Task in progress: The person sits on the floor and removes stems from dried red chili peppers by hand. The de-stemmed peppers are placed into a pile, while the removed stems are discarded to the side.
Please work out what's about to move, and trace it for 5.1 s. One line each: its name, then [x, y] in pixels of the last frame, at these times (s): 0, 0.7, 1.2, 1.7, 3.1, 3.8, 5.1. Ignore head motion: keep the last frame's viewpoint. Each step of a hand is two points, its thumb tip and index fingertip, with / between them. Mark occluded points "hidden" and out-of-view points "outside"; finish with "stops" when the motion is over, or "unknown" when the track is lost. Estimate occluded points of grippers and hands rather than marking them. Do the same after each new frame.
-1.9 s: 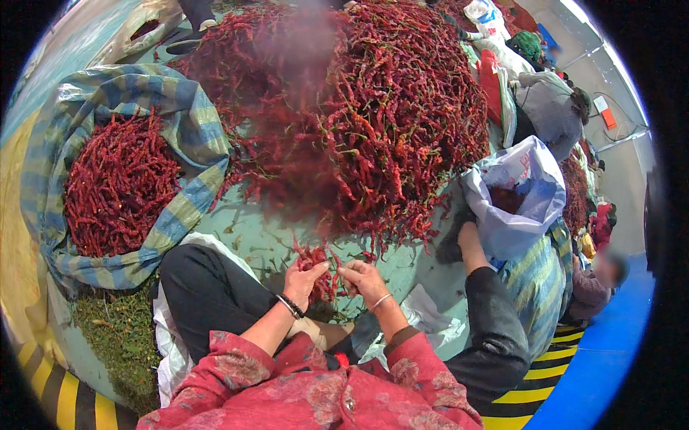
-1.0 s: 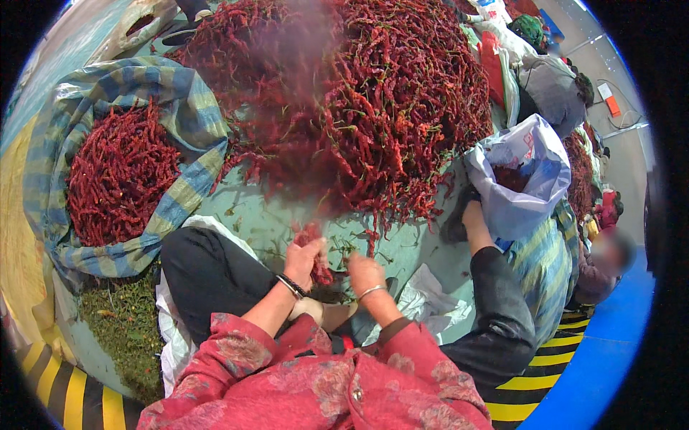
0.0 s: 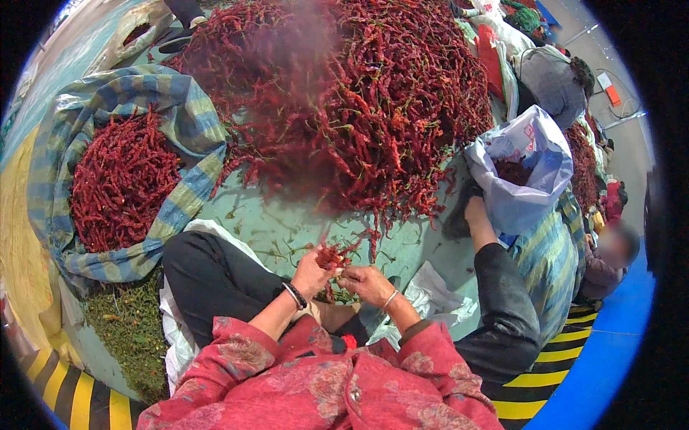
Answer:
bunch of dried red chili peppers: [328, 261] [317, 257] [320, 257] [328, 254] [325, 256] [356, 274] hidden
left hand: [339, 269]/[337, 255] [329, 253]/[325, 240] [336, 261]/[332, 251] [344, 262]/[333, 246] [337, 257]/[336, 247] [358, 285]/[362, 276] [108, 163]/[86, 143]
right hand: [340, 282]/[348, 284] [355, 281]/[353, 269] [339, 271]/[346, 261] [337, 267]/[342, 255] [340, 248]/[349, 247] [369, 234]/[373, 237] [377, 245]/[379, 245]

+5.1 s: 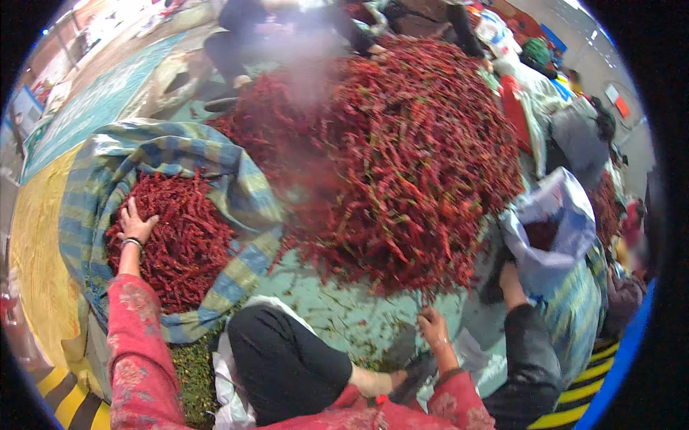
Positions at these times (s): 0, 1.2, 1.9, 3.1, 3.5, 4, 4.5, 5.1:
bunch of dried red chili peppers: hidden hidden hidden hidden hidden hidden [393, 339] [386, 359]
left hand: [155, 221]/[131, 197] [245, 367]/[234, 355] [245, 367]/[238, 357] [255, 355]/[252, 345] [350, 349]/[353, 335] [396, 348]/[398, 352] [394, 342]/[400, 326] [392, 352]/[393, 349]
right hand: [420, 318]/[421, 317] [370, 359]/[370, 352] [360, 368]/[365, 363] [459, 250]/[462, 250] [445, 285]/[445, 285] [412, 322]/[418, 321] [399, 353]/[400, 342] [397, 348]/[402, 347]

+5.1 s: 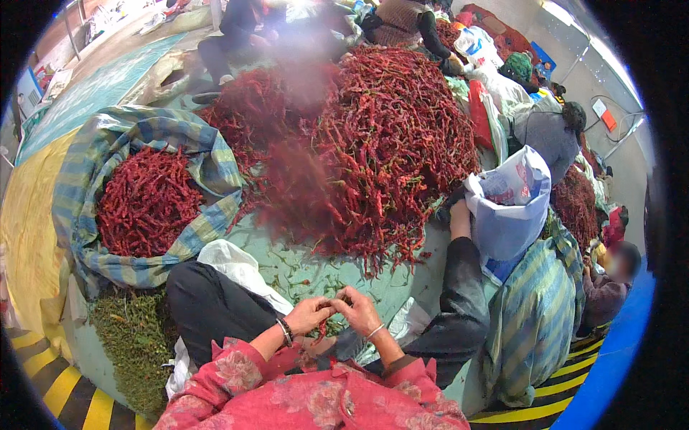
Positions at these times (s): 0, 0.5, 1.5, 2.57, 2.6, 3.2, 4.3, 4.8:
bunch of dried red chili peppers: [325, 315] [303, 306] [326, 296] [314, 295] [314, 295] [284, 289] [278, 283] [292, 272]
left hand: [332, 310]/[334, 309] [307, 287]/[311, 292] [340, 294]/[327, 300] [327, 297]/[321, 304] [327, 297]/[321, 305] [294, 275]/[298, 280] [285, 271]/[289, 279] [303, 269]/[305, 264]
right hand: [334, 302]/[340, 303] [349, 289]/[356, 284] [345, 301]/[351, 296] [333, 293]/[330, 288] [334, 294]/[331, 289] [318, 248]/[328, 256] [308, 257]/[309, 245] [309, 253]/[310, 249]

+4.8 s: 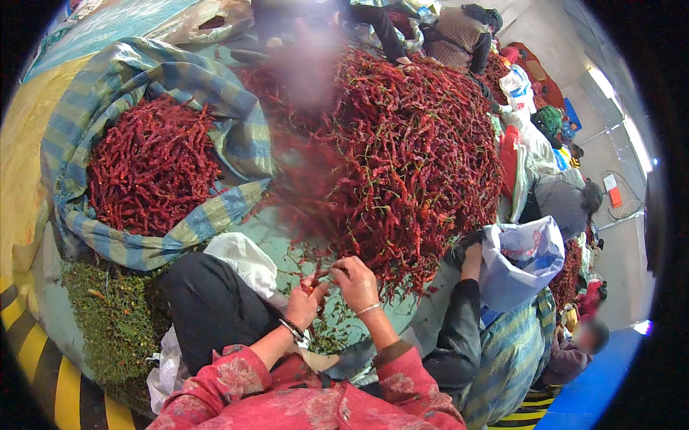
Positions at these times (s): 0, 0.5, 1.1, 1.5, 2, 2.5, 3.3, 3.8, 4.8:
bunch of dried red chili peppers: [312, 286] [317, 300] [324, 300] [310, 284] [323, 296] [318, 314] [316, 304] [306, 317] [314, 321]
left hand: [324, 285]/[326, 278] [329, 291]/[332, 298] [334, 294]/[333, 303] [333, 285]/[328, 278] [341, 299]/[340, 296] [336, 304]/[338, 304] [338, 302]/[335, 296] [323, 304]/[321, 306] [332, 321]/[329, 322]
right hand: [337, 272]/[339, 267] [362, 258]/[366, 253] [369, 233]/[373, 227] [378, 260]/[378, 259] [346, 291]/[346, 289] [336, 329]/[336, 320] [344, 293]/[340, 288] [347, 308]/[350, 300] [338, 307]/[342, 307]

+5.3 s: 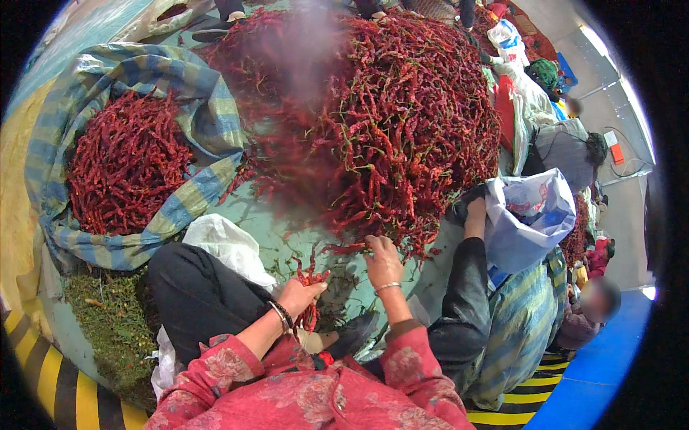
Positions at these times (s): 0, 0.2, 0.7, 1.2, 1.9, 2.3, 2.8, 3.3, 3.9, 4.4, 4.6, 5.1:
bunch of dried red chili peppers: [309, 291] [302, 288] [300, 274] [304, 281] [318, 290] [292, 279] [305, 280] [302, 277] [285, 272] [303, 280] [303, 279] [294, 279]
left hand: [325, 287]/[323, 288] [318, 283]/[314, 284] [310, 266]/[303, 263] [317, 278]/[312, 279] [335, 290]/[328, 285] [310, 276]/[302, 264] [320, 275]/[315, 275] [313, 274]/[310, 270] [297, 267]/[292, 264] [319, 275]/[317, 266] [320, 276]/[317, 270] [310, 273]/[306, 268]
right hand: [368, 257]/[370, 240] [360, 254]/[363, 248] [365, 283]/[370, 276] [382, 254]/[386, 251] [339, 300]/[346, 289] [321, 249]/[320, 238] [327, 295]/[329, 285] [358, 249]/[353, 239] [360, 268]/[361, 254] [350, 272]/[352, 268] [328, 290]/[333, 283] [347, 256]/[344, 253]

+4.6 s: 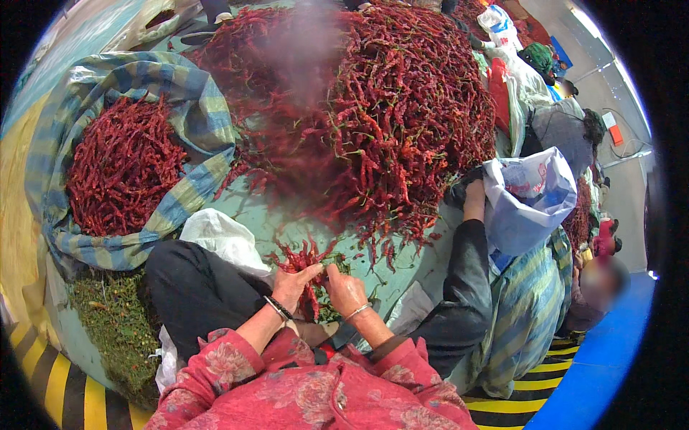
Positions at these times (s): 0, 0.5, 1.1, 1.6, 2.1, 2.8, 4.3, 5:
bunch of dried red chili peppers: [303, 271] [293, 271] [305, 275] [304, 272] [308, 275] [308, 272] [301, 273] [231, 210]
left hand: [318, 266]/[316, 261] [309, 264]/[304, 259] [323, 274]/[314, 264] [318, 267]/[315, 266] [323, 278]/[322, 271] [323, 272]/[320, 264] [313, 273]/[311, 267] [249, 215]/[237, 198]
right hand: [328, 281]/[333, 273] [346, 246]/[343, 243] [326, 290]/[328, 282] [360, 255]/[362, 248] [327, 285]/[327, 260] [375, 251]/[382, 247] [353, 268]/[358, 258] [358, 270]/[363, 266]

